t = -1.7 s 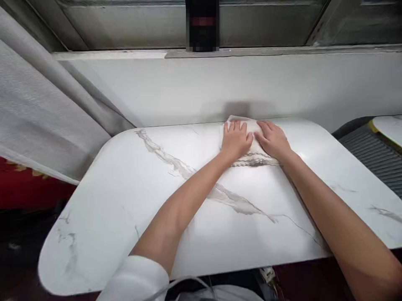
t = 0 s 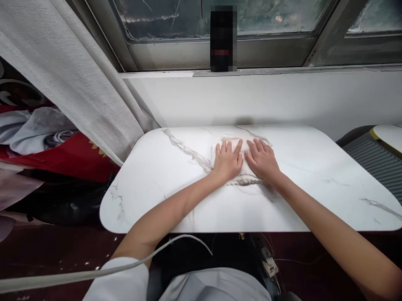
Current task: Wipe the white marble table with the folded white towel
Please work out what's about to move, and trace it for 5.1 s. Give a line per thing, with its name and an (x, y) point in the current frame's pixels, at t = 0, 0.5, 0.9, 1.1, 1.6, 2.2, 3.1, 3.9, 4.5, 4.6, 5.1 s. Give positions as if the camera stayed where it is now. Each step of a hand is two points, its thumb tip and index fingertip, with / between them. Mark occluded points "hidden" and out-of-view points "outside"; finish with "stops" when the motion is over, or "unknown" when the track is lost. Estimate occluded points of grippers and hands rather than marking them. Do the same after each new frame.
folded white towel: (242, 162) (234, 202) (211, 202) (204, 191) (205, 153) (204, 140) (189, 141) (169, 192) (146, 208) (148, 200) (161, 160)
left hand: (240, 154)/(240, 141) (233, 196)/(232, 178) (207, 193)/(209, 177) (201, 176)/(204, 163) (202, 142)/(206, 136) (200, 127)/(202, 123) (186, 132)/(187, 127) (164, 178)/(166, 168) (145, 192)/(150, 181) (147, 185)/(152, 175) (160, 148)/(164, 143)
right hand: (247, 152)/(247, 142) (240, 192)/(241, 173) (213, 192)/(214, 173) (206, 178)/(209, 162) (207, 145)/(209, 137) (205, 129)/(206, 123) (191, 134)/(194, 127) (169, 182)/(174, 166) (146, 204)/(148, 182) (147, 196)/(150, 176) (163, 152)/(163, 145)

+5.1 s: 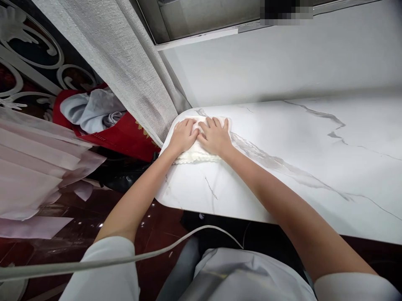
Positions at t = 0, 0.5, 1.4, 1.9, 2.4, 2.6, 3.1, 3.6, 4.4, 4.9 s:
folded white towel: (197, 141) (198, 125) (196, 120) (189, 128) (184, 147) (182, 156) (177, 180) (186, 188) (209, 127) (218, 118)
left hand: (196, 129)/(198, 123) (197, 114)/(199, 109) (192, 109)/(192, 104) (188, 117)/(188, 111) (182, 135)/(182, 127) (180, 143)/(179, 134) (173, 166)/(171, 153) (181, 174)/(176, 161) (205, 115)/(202, 110) (215, 104)/(214, 100)
right hand: (200, 133)/(199, 126) (202, 115)/(206, 109) (199, 111)/(200, 105) (192, 123)/(196, 114) (186, 143)/(191, 131) (184, 152)/(189, 137) (179, 177)/(182, 157) (184, 196)/(181, 169) (212, 119)/(213, 109) (223, 109)/(225, 101)

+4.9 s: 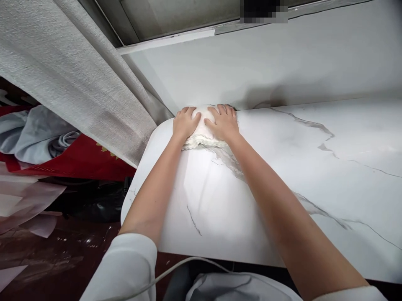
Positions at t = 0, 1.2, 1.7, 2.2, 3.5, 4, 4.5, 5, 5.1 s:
folded white towel: (202, 128) (213, 175) (234, 241) (250, 208) (251, 123) (278, 138) (294, 192) (333, 248) (339, 247)
left hand: (198, 114)/(197, 108) (207, 162)/(200, 148) (229, 233)/(228, 201) (247, 197)/(248, 173) (247, 110)/(249, 103) (274, 128)/(272, 117) (297, 183)/(291, 161) (345, 243)/(329, 203) (351, 242)/(338, 202)
right hand: (206, 119)/(209, 109) (219, 171)/(222, 150) (237, 236)/(233, 198) (252, 201)/(249, 172) (254, 111)/(252, 103) (280, 128)/(277, 117) (302, 186)/(298, 160) (346, 243)/(333, 202) (352, 239)/(337, 199)

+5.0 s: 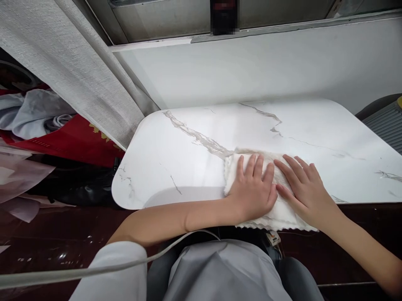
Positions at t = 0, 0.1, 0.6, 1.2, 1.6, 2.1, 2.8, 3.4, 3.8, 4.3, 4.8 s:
folded white towel: (271, 191) (275, 190) (265, 150) (259, 117) (261, 114) (275, 117) (297, 164) (328, 186) (320, 164) (297, 129) (292, 116)
left hand: (276, 185)/(270, 163) (280, 184)/(275, 162) (266, 140)/(264, 128) (259, 105)/(260, 101) (261, 101)/(261, 96) (275, 107)/(274, 101) (300, 156)/(294, 141) (334, 180)/(325, 158) (325, 154)/(321, 142) (300, 121)/(298, 113) (291, 103)/(287, 101)
right hand: (277, 185)/(272, 162) (281, 182)/(275, 160) (269, 138)/(263, 126) (261, 105)/(259, 99) (263, 101)/(261, 96) (279, 106)/(276, 100) (302, 155)/(296, 139) (335, 177)/(323, 156) (328, 152)/(320, 140) (303, 119)/(298, 112) (296, 101)/(292, 99)

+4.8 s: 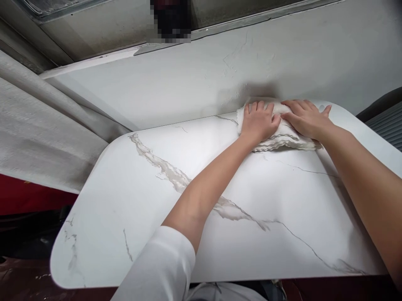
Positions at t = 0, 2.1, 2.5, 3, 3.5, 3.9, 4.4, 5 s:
folded white towel: (281, 127) (396, 268) (375, 256) (314, 168) (284, 128) (275, 124) (266, 126) (269, 168)
left hand: (276, 113)/(273, 109) outside/(380, 227) (393, 257)/(362, 215) (314, 156)/(307, 141) (282, 114)/(280, 110) (272, 108)/(272, 106) (264, 115)/(262, 110) (270, 159)/(263, 143)

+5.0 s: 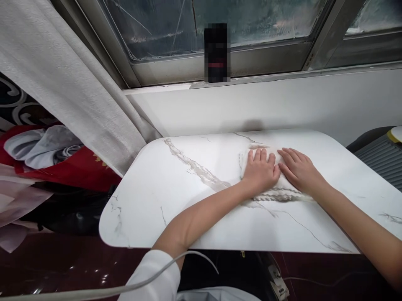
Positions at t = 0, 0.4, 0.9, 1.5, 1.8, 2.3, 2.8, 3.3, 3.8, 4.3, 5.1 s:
folded white towel: (276, 175) (274, 210) (256, 218) (241, 157) (240, 148) (237, 143) (227, 144) (223, 157) (223, 208) (201, 218) (202, 159)
left hand: (277, 166)/(272, 155) (277, 204)/(270, 183) (256, 210)/(251, 188) (237, 146)/(240, 142) (235, 137)/(239, 135) (235, 133)/(239, 130) (223, 134)/(227, 133) (219, 148)/(225, 144) (221, 193)/(225, 179) (199, 207)/(205, 190) (197, 150)/(202, 146)
right hand: (280, 164)/(276, 153) (278, 199)/(272, 180) (257, 202)/(250, 184) (242, 148)/(239, 142) (240, 137)/(237, 133) (238, 133)/(237, 129) (227, 134)/(226, 130) (224, 148)/(223, 142) (226, 195)/(225, 176) (203, 206)/(205, 186) (203, 150)/(205, 142)

